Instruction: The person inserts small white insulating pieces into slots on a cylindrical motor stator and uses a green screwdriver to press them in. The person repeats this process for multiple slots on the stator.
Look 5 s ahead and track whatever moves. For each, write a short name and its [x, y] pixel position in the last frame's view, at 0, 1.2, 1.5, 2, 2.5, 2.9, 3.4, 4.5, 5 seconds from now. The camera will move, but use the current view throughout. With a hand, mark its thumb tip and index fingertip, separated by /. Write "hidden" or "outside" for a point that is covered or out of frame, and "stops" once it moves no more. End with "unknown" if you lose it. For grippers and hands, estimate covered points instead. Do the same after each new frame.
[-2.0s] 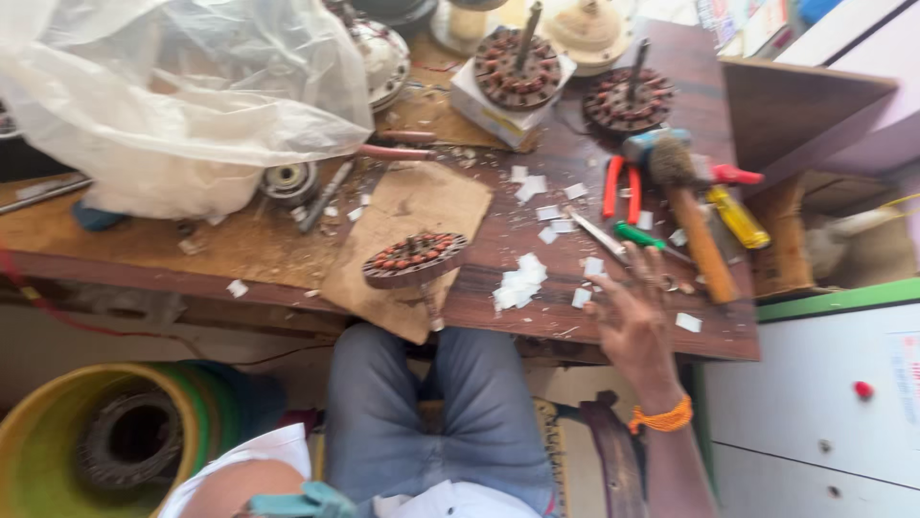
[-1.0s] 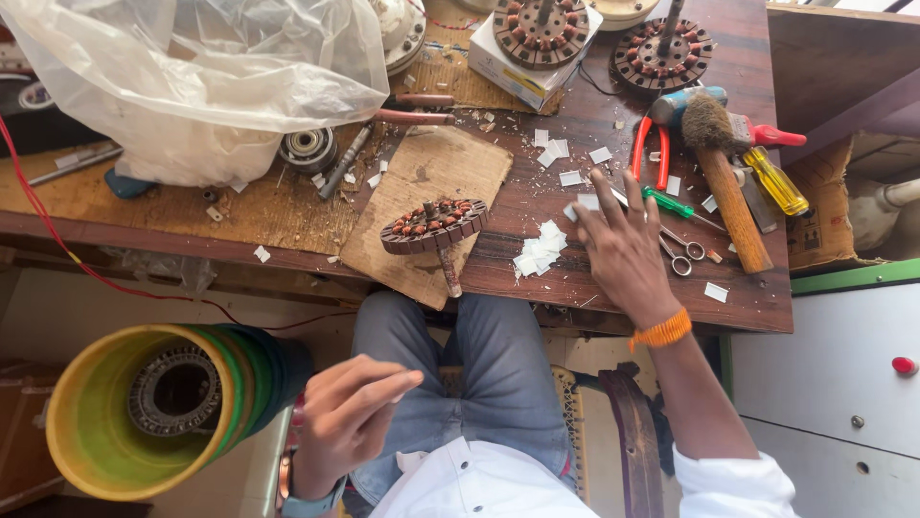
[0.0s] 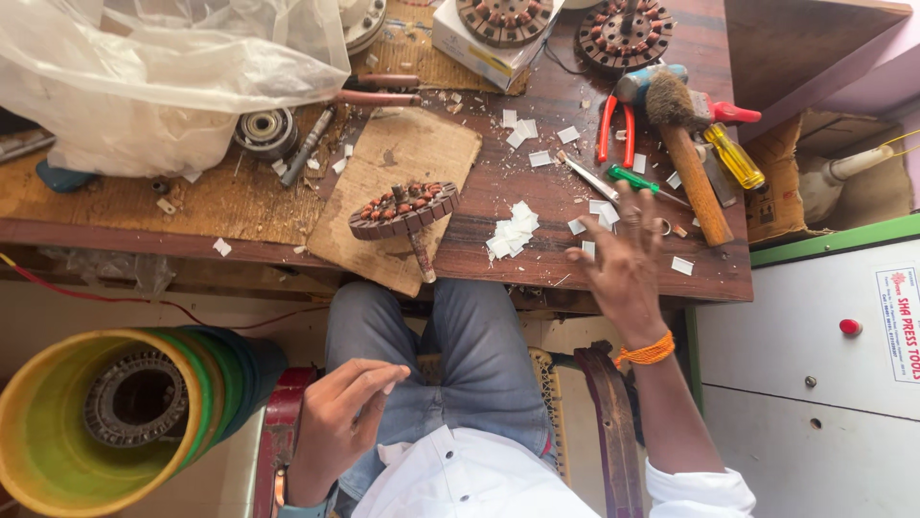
small white insulating piece: [576, 226] [518, 322] [484, 309] [456, 309] [448, 316] [459, 310] [445, 332] [436, 347] [444, 349]
left hand: [387, 382]/[396, 370] [514, 333]/[513, 315] [477, 322]/[479, 315] [450, 322]/[449, 326] [454, 332]/[450, 322] [444, 331]/[443, 319] [440, 342]/[440, 338] [428, 385]/[421, 360] [440, 360]/[428, 356]
right hand: [569, 255]/[583, 219] [522, 330]/[525, 319] [488, 323]/[493, 312] [468, 327]/[465, 310] [467, 327]/[460, 317] [468, 315]/[472, 305] [450, 343]/[453, 340] [443, 346]/[445, 338] [447, 348]/[447, 346]

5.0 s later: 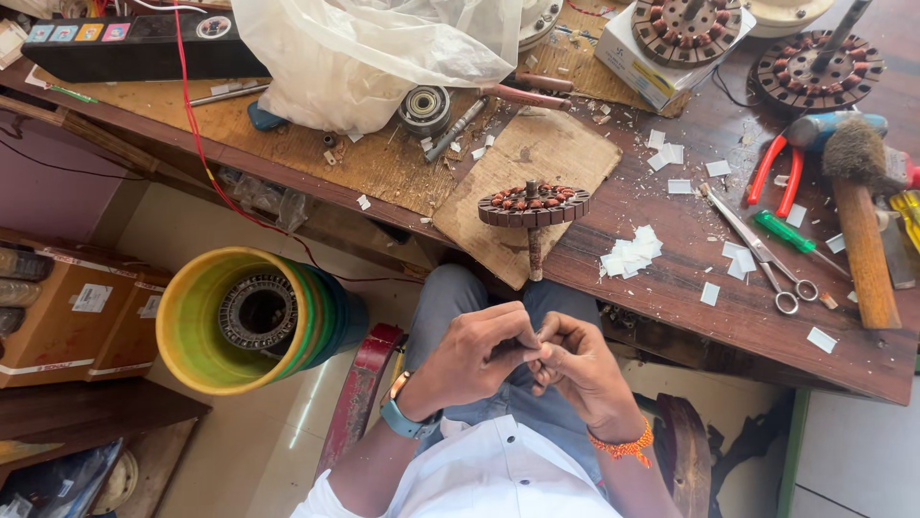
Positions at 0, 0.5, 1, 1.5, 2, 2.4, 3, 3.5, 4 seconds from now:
small white insulating piece: [540, 345] [627, 297] [551, 221] [531, 214] [545, 199] [532, 205] [536, 204] [533, 207] hidden
left hand: [541, 352]/[530, 345] [546, 231]/[558, 179] [541, 217]/[539, 179] [523, 204]/[526, 160] [524, 205]/[522, 175] [523, 216]/[527, 178] [533, 214]/[534, 187] [531, 217]/[530, 191] [525, 218]/[528, 194]
right hand: [546, 344]/[544, 343] [629, 293]/[633, 286] [562, 215]/[567, 215] [535, 209]/[541, 210] [553, 197]/[557, 199] [547, 207]/[541, 200] [548, 211]/[544, 204] [547, 217]/[540, 209] [544, 220]/[533, 206]

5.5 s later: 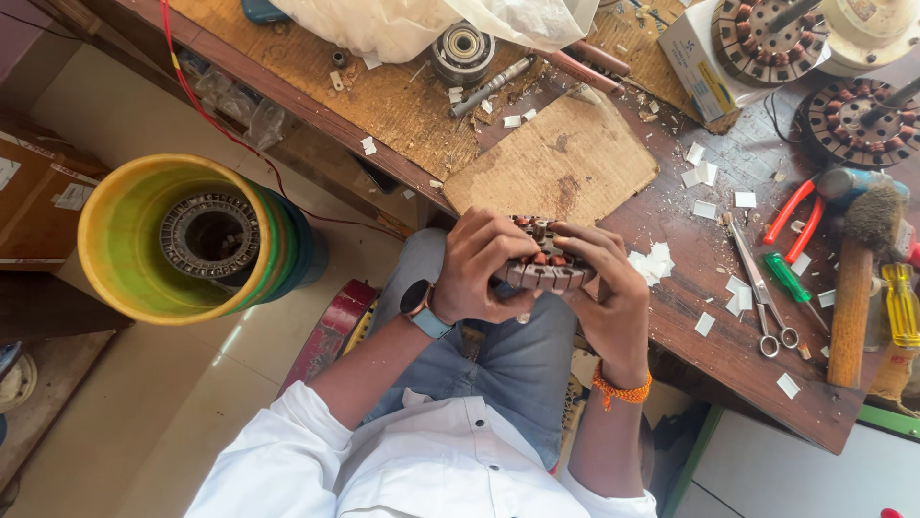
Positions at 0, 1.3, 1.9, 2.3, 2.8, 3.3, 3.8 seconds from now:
motor stator with copper windings and shaft: [543, 265] [566, 168] [555, 158] [545, 153] stops
small white insulating piece: hidden hidden [687, 295] [687, 295] [687, 295] [698, 358] [584, 359]
left hand: [542, 283]/[533, 249] [546, 185]/[555, 151] [556, 196]/[579, 134] [505, 187]/[502, 162] [509, 312]/[510, 308] [544, 358]/[544, 354] [581, 377]/[576, 361]
right hand: [550, 283]/[561, 238] [693, 265]/[680, 231] [717, 296]/[726, 264] [665, 345]/[694, 308] [648, 354]/[718, 313] [694, 361]/[703, 366] [586, 357]/[596, 350]

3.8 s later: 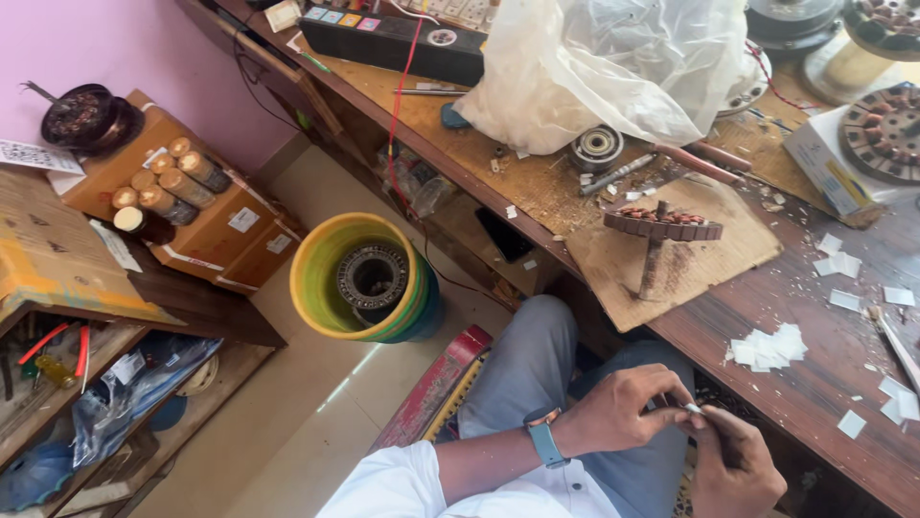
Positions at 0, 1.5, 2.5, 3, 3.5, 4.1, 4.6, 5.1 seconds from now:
motor stator with copper windings and shaft: [661, 224] [661, 224] [661, 224] [661, 224] [661, 224] [674, 226] [669, 249] [671, 251]
small white insulating piece: [693, 410] [687, 385] [674, 395] [656, 392] [666, 409] [743, 420] [702, 299] [681, 268]
left hand: [689, 420]/[684, 405] [680, 385]/[685, 375] [672, 392]/[666, 385] [663, 405]/[663, 387] [663, 419]/[658, 407] [674, 236]/[705, 202] [670, 260]/[681, 228] [674, 261]/[696, 224]
right hand: [696, 414]/[707, 408] [692, 386]/[699, 383] [680, 388]/[684, 387] [661, 398]/[671, 395] [674, 414]/[664, 409] [748, 428]/[747, 422] [704, 298]/[706, 292] [687, 273]/[696, 267]

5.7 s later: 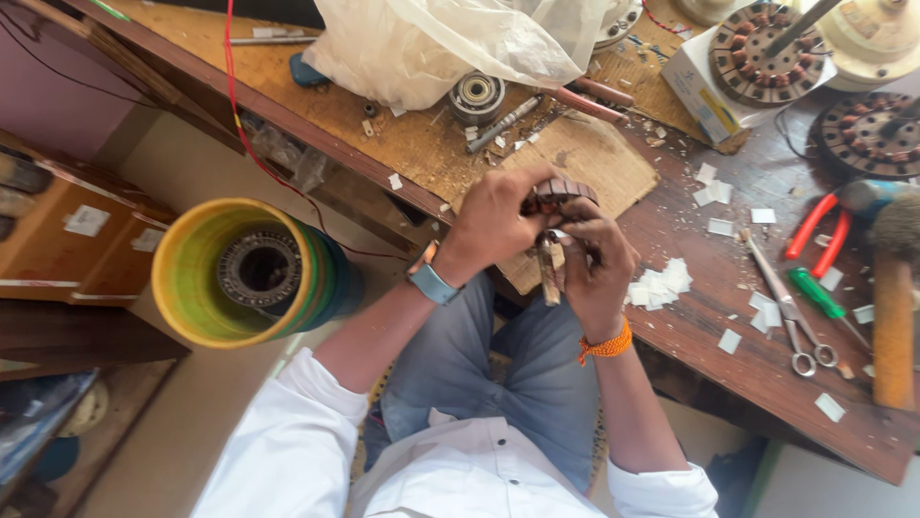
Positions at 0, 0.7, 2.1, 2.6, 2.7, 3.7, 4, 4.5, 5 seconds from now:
motor stator with copper windings and shaft: [556, 200] [575, 225] [549, 236] [556, 232] stops
green screwdriver: [821, 296] [813, 281] [662, 207] [635, 215] [638, 215] [690, 239] [681, 231] [657, 227] [651, 218]
small white insulating piece: [555, 235] [613, 201] stops
left hand: [556, 211]/[561, 185] [567, 240]/[583, 195] [541, 255]/[564, 206] [562, 249]/[577, 199] [568, 246]/[582, 199] [559, 240]/[568, 203] stops
right hand: [567, 232]/[571, 228] [798, 275]/[818, 246] [640, 210]/[715, 173] [601, 223]/[657, 175] [603, 222]/[669, 167] [666, 230]/[735, 213] [658, 226]/[728, 201] [631, 221]/[687, 198] [622, 217]/[678, 189]

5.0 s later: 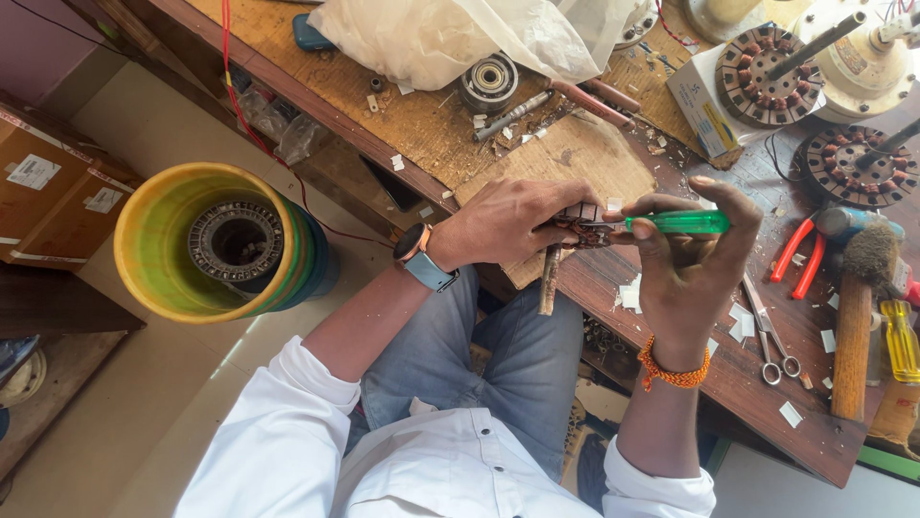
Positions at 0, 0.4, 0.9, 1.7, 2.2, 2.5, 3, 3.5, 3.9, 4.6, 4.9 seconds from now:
motor stator with copper windings and shaft: [575, 226] [576, 228] [579, 230] [579, 231] [580, 230] [578, 230] [569, 217] [603, 202] [584, 166] [580, 172] [576, 173]
green screwdriver: [667, 223] [695, 241] [679, 236] [696, 228] [659, 240] [659, 270] [786, 290] [768, 296] stops
small white insulating piece: [615, 204] [615, 204] [615, 204] [615, 204] [615, 204] [615, 204] [615, 204] [615, 204] [615, 204] [649, 176] [607, 175]
left hand: [573, 241]/[589, 204] [577, 241]/[594, 205] [577, 244]/[596, 207] [578, 241]/[599, 203] [579, 244]/[599, 207] [582, 243]/[599, 210] [558, 232]/[571, 195] [588, 221]/[611, 182] [593, 168]/[600, 120] [587, 182]/[596, 132] [582, 184]/[592, 134]
right hand: [642, 220]/[700, 197] [672, 231]/[733, 214] [658, 227]/[716, 209] [677, 219]/[737, 195] [637, 235]/[687, 214] [633, 253]/[690, 247] [761, 307]/[804, 266] [641, 207]/[649, 187] [649, 184]/[647, 178] [656, 175]/[655, 170] [618, 178]/[619, 175]

